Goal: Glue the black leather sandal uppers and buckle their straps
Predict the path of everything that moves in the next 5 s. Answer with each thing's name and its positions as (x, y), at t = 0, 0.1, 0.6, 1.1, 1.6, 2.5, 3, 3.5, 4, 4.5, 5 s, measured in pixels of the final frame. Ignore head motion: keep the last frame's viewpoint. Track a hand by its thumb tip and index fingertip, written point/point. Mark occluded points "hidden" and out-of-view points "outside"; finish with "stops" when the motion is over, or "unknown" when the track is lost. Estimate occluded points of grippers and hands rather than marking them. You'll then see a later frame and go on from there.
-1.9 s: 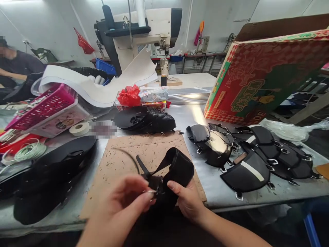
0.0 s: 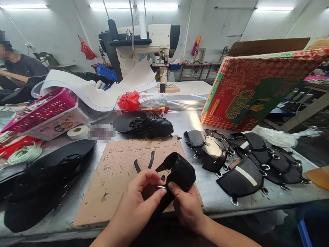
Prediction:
black leather sandal upper with straps: (172, 182) (171, 182) (172, 182) (171, 183) (171, 185) (171, 196) (165, 188) (152, 179) (138, 169) (136, 176) (136, 175)
small metal buckle with black tab: (161, 187) (160, 187) (162, 185) (162, 184) (161, 184) (158, 193) (153, 183) hidden hidden hidden hidden
left hand: (161, 190)/(160, 184) (161, 194)/(156, 176) (167, 188)/(166, 189) (165, 185)/(168, 189) (168, 184)/(167, 190) (162, 200)/(160, 205) (160, 184)/(154, 183) (149, 165)/(150, 164) (157, 189)/(162, 188) (157, 201)/(161, 194) (155, 195)/(163, 182)
right hand: (169, 182)/(169, 176) (169, 182)/(168, 172) (169, 182)/(171, 165) (169, 183)/(170, 165) (173, 184)/(170, 168) (159, 200)/(158, 195) (168, 191)/(168, 173) (183, 167)/(180, 166) (169, 185)/(158, 178) (162, 178)/(157, 177) (165, 188)/(158, 178)

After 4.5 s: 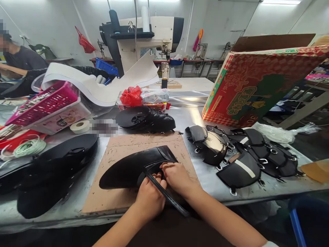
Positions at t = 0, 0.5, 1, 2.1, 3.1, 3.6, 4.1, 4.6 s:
black leather sandal upper with straps: (140, 168) (140, 167) (142, 166) (134, 162) (162, 181) (156, 175) (162, 170) (160, 172)
left hand: (160, 191)/(164, 185) (159, 186)/(166, 173) (160, 186)/(166, 178) (160, 170)/(156, 177) (154, 199)/(149, 209) (147, 195)/(147, 201) (147, 199)/(155, 204) (145, 194)/(148, 196)
right hand: (165, 170)/(160, 170) (168, 179)/(161, 171) (174, 185)/(166, 178) (161, 161)/(162, 164) (150, 205)/(147, 188) (154, 184)/(151, 176) (155, 177)/(154, 176) (152, 197)/(146, 180)

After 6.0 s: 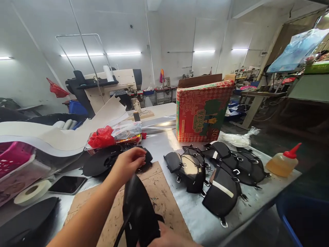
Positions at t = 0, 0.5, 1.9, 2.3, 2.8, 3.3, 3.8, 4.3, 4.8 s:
black leather sandal upper with straps: (139, 214) outside outside outside outside outside (140, 246) outside outside
left hand: (148, 158)/(150, 157) outside outside outside outside outside outside outside outside

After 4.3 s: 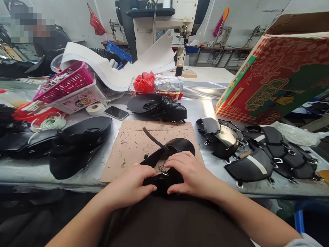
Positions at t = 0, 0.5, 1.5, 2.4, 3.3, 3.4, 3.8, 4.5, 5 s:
small metal buckle with black tab: (164, 174) (168, 180) (169, 187) (175, 188) (173, 192) stops
left hand: (155, 187)/(156, 186) (161, 191)/(156, 194) (163, 184)/(160, 198) (167, 189)/(165, 198) (159, 187)/(158, 199) (159, 187)/(159, 199) (161, 191)/(162, 200) (163, 195)/(169, 199) (165, 194)/(163, 198)
right hand: (169, 192)/(168, 171) (165, 196)/(169, 183) (168, 195)/(170, 194) (171, 201)/(170, 195) (173, 199)/(171, 192) (173, 198)/(170, 194) (171, 198)/(170, 192) (173, 200)/(172, 195) (176, 195)/(173, 193)

